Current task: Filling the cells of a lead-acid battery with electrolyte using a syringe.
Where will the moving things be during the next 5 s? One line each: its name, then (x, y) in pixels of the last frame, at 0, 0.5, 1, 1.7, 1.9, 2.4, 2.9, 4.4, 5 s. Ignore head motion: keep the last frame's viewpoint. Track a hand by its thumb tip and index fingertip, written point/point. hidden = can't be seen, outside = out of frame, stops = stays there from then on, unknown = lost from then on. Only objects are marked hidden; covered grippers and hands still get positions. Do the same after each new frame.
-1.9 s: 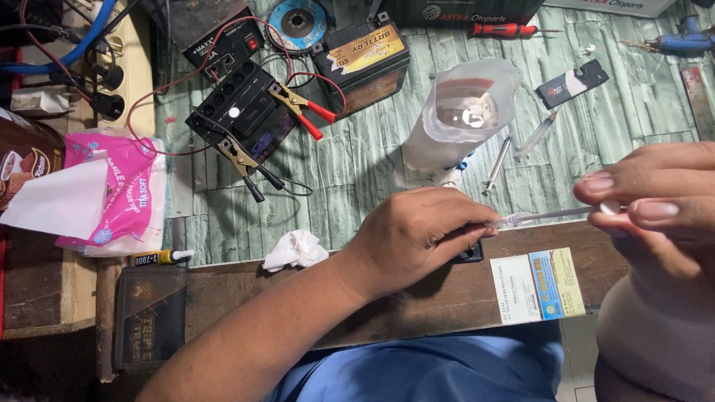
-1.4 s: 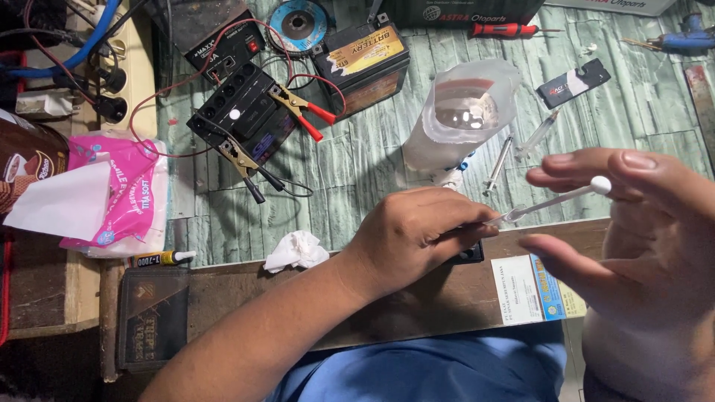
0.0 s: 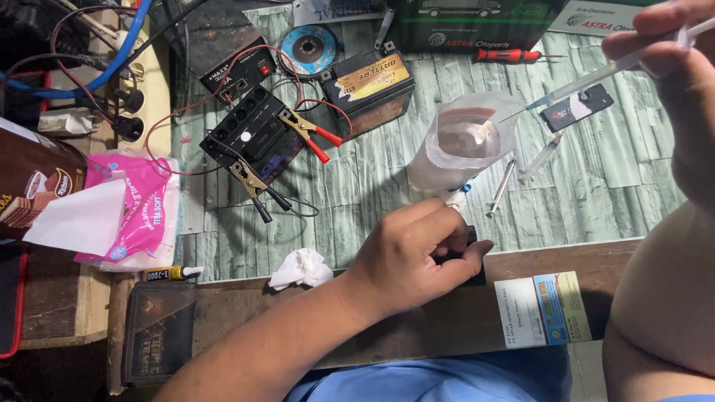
thin clear syringe with white plunger and blue needle hub: (623, 64) (611, 69) (608, 67) (611, 59) (609, 56) (607, 55) (641, 177) (546, 244) (548, 249)
left hand: (485, 246)/(450, 251) (483, 245)/(449, 254) (483, 245)/(449, 256) (486, 244)/(448, 255) (485, 244)/(448, 255) (483, 245)/(447, 256) (435, 232)/(454, 227) (451, 245)/(477, 239) (472, 244)/(483, 244)
right hand: (661, 41)/(650, 22) (616, 57)/(616, 40) (625, 56)/(629, 36) (638, 39)/(619, 28) (642, 32)/(619, 23) (654, 32)/(654, 1) (699, 195)/(679, 160) (563, 243)/(599, 225) (557, 247)/(594, 229)

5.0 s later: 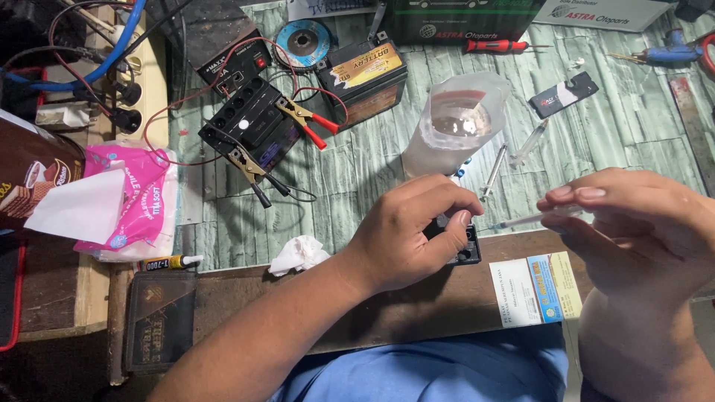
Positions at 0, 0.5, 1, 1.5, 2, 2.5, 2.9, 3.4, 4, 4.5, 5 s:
thin clear syringe with white plunger and blue needle hub: (536, 218) (481, 224) (489, 220) (491, 221) (494, 220) (497, 220) (500, 218) (506, 217) stops
left hand: (465, 215)/(475, 215) (486, 235)/(490, 217) (480, 233)/(485, 220) stops
right hand: (545, 216)/(579, 195) (489, 227)/(506, 202) (510, 212)/(511, 211) (517, 212)/(518, 210) (530, 210)/(540, 207) (540, 212)/(556, 207) (540, 209)/(568, 207) (555, 202)/(581, 204) (567, 199)/(609, 207) (568, 197)/(609, 203) (569, 197)/(595, 196)

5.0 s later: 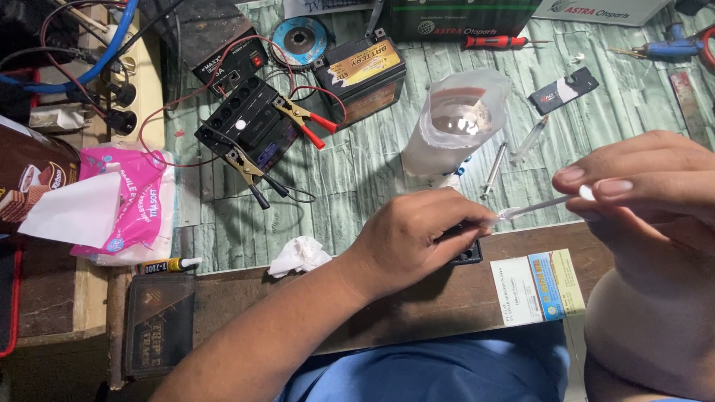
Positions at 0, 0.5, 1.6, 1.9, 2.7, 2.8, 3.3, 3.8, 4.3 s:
right hand: (572, 195)/(600, 194) (542, 203)/(575, 184) (559, 201)/(596, 187) (550, 205)/(583, 186) (538, 203)/(573, 185) (537, 203)/(569, 185) (519, 211)/(541, 194) (570, 198)/(581, 201) (584, 194)/(600, 196)

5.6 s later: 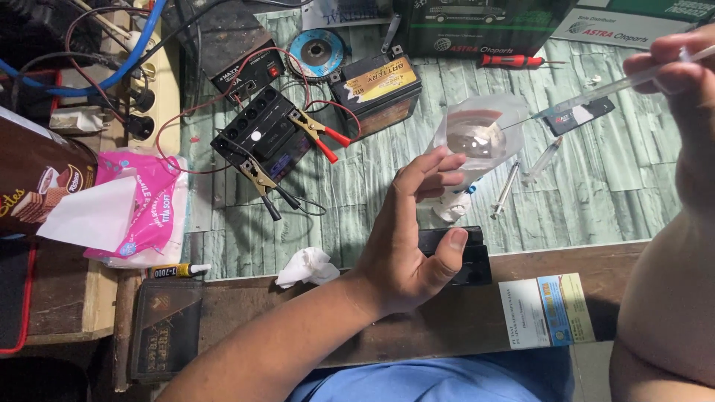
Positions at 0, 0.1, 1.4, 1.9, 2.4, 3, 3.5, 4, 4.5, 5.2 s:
thin clear syringe with white plunger and blue needle hub: (620, 85) (611, 81) hidden (551, 244) (503, 249) (508, 247) (510, 241) (513, 241) (516, 240) (525, 234)
left hand: (459, 232)/(439, 155) (458, 232)/(445, 157) (439, 232)/(454, 174) (451, 224)/(470, 202) (496, 253)/(503, 233) (494, 259)/(504, 243) (490, 254)/(501, 238) (492, 254)/(506, 241) stops
right hand: (680, 59)/(660, 44) (661, 61)/(650, 50) unknown

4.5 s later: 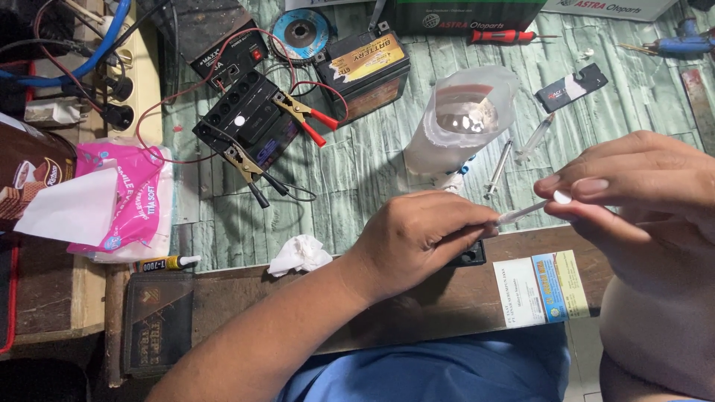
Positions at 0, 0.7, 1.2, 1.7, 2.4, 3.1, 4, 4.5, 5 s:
thin clear syringe with white plunger and blue needle hub: (509, 217) (518, 211) (518, 208) (553, 139) (591, 66) (615, 180) (484, 227) (481, 224) (483, 217)
left hand: (486, 232)/(499, 220) (488, 231)/(500, 216) (486, 235)/(496, 206) (431, 206)/(450, 181) (422, 214)/(433, 204) (415, 208)/(426, 203) (437, 220)/(465, 217) (483, 227)/(486, 220) (478, 228)/(476, 218)
right hand: (539, 202)/(576, 193) (586, 185)/(612, 174) (508, 226)/(598, 143) unknown

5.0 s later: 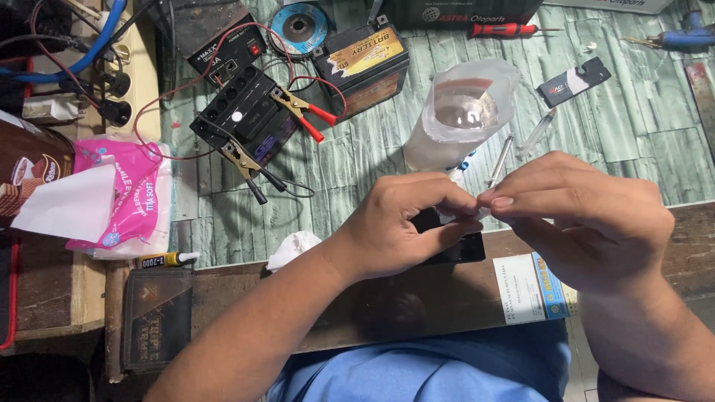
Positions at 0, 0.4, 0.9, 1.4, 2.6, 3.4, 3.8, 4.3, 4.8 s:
thin clear syringe with white plunger and blue needle hub: (480, 213) (484, 216) (487, 215) (489, 214) (501, 208) (591, 26) (574, 38) (563, 36) (549, 39)
left hand: (476, 225)/(473, 215) (475, 229)/(477, 221) (475, 229)/(477, 219) (472, 228)/(478, 218) (473, 232)/(479, 210) (407, 188)/(400, 177) (413, 183)/(408, 187) (416, 182)/(410, 189) (408, 179)/(412, 186)
right hand: (498, 207)/(497, 207) (504, 211)/(506, 207) (512, 206)/(518, 200) (519, 199)/(542, 194) (483, 234)/(566, 157) (586, 22)/outside (551, 41)/(588, 21) (553, 35)/outside (559, 17)/outside

